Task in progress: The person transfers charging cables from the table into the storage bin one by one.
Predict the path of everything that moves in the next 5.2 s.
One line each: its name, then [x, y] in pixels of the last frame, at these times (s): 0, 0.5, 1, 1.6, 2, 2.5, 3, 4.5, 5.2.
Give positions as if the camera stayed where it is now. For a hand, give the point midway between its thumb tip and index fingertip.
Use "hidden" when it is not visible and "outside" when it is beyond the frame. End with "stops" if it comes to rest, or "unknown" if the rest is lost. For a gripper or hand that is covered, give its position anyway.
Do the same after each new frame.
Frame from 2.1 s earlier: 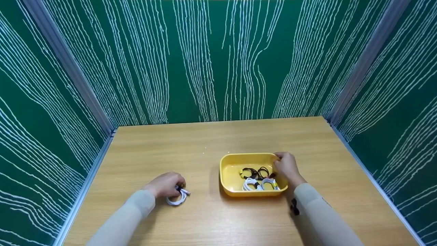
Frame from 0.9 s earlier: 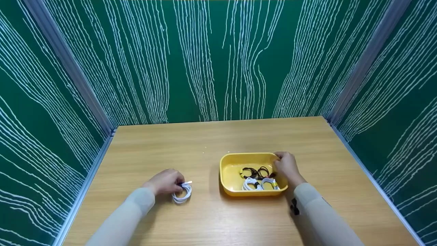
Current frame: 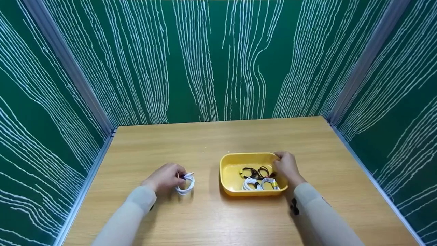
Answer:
coiled white charging cable: [185, 184] [188, 183] [192, 180] [197, 178] [200, 177] [205, 175] [211, 173] [229, 171] [233, 172]
left hand: [195, 180] [198, 178] [202, 175] [207, 173] [211, 172] [215, 170] [221, 168] [240, 165] [245, 164]

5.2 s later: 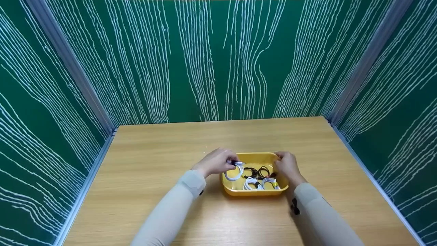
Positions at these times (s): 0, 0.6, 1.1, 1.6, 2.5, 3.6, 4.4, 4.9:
coiled white charging cable: [234, 172] [235, 174] [236, 180] stops
left hand: [246, 164] [248, 168] [248, 173] [247, 177] [245, 177] [244, 175] [250, 170] [249, 168]

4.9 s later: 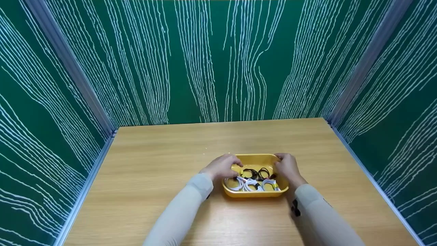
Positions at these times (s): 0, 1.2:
left hand: [249, 169] [240, 161]

